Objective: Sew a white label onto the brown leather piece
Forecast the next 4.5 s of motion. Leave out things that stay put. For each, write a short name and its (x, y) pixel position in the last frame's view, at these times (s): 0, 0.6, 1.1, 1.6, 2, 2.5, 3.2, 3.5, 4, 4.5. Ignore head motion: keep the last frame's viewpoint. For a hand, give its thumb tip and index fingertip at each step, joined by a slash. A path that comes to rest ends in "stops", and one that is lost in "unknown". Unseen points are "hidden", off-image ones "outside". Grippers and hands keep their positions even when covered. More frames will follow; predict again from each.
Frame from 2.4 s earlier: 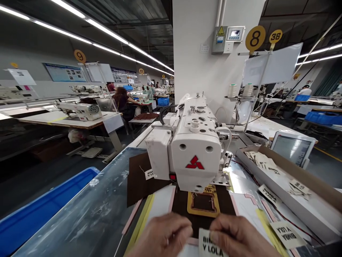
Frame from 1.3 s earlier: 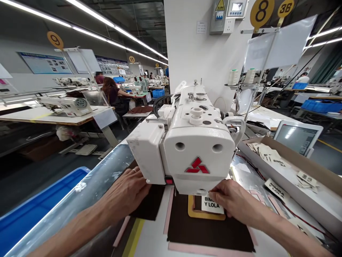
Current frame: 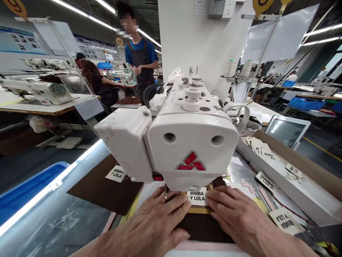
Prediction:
white BIMBA Y LOLA label: (197, 196) (193, 197) stops
brown leather piece: (200, 218) (192, 220) (190, 220) (189, 219) (189, 220) stops
left hand: (181, 233)/(193, 206) (182, 239)/(194, 208) (179, 240)/(193, 211) (177, 243)/(188, 200) (175, 236)/(190, 200) (177, 238)/(189, 205) (175, 240)/(189, 206) (168, 241)/(179, 209) (180, 247)/(188, 211) (179, 243)/(191, 209)
right hand: (215, 211)/(204, 205) (198, 216)/(193, 200) (192, 218)/(191, 199) (188, 228)/(191, 199) (190, 226)/(188, 199) (193, 233)/(187, 199) (196, 233)/(187, 204) (196, 232)/(187, 205) (195, 234)/(187, 205) (196, 228)/(188, 204)

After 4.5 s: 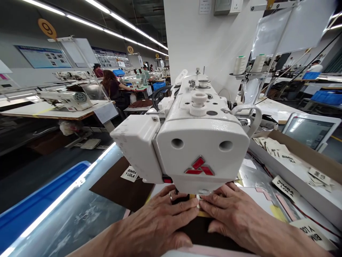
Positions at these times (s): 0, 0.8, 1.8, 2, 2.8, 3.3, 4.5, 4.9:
white BIMBA Y LOLA label: (201, 200) (200, 201) (200, 195) (200, 195) (200, 196) (187, 203) (190, 199) (190, 198)
brown leather piece: (200, 224) (195, 222) (194, 210) (195, 208) (197, 213) (187, 226) (197, 219) (198, 221)
left hand: (189, 244)/(201, 211) (179, 246)/(188, 212) (181, 220)/(190, 201) (184, 217)/(189, 199) (170, 222)/(182, 204) (175, 222)/(183, 205) (182, 231)/(195, 205) (181, 232)/(195, 206)
right hand: (207, 231)/(198, 206) (205, 232)/(198, 206) (206, 210)/(201, 200) (207, 204)/(206, 203) (217, 214)/(208, 197) (198, 237)/(192, 210) (232, 235)/(221, 220) (239, 230)/(229, 221)

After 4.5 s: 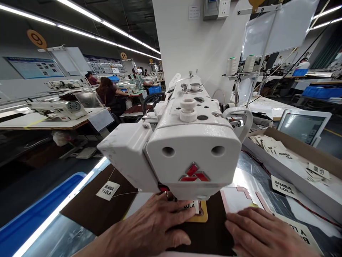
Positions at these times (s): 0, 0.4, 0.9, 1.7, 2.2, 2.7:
white BIMBA Y LOLA label: (190, 206) (190, 205) (190, 207) hidden hidden (126, 185)
brown leather piece: (199, 227) (201, 229) (199, 230) (198, 209) (191, 212) (118, 197)
left hand: (184, 241)/(196, 211) (183, 242)/(196, 212) (180, 237)/(196, 213) (180, 217)/(189, 198) (165, 211)/(175, 194) (163, 218)/(167, 190)
right hand: (236, 241)/(223, 225) (242, 236)/(231, 226) (245, 235)/(232, 227) (250, 233)/(235, 220) (253, 240)/(236, 225) outside/(232, 239)

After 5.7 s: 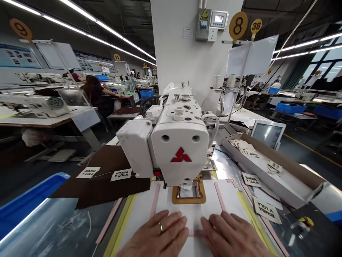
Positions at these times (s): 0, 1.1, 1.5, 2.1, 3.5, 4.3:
right hand: (208, 236)/(200, 222) (199, 243)/(193, 210) (198, 243)/(191, 210) (195, 222)/(187, 203) (192, 246)/(184, 201) (194, 231)/(189, 205)

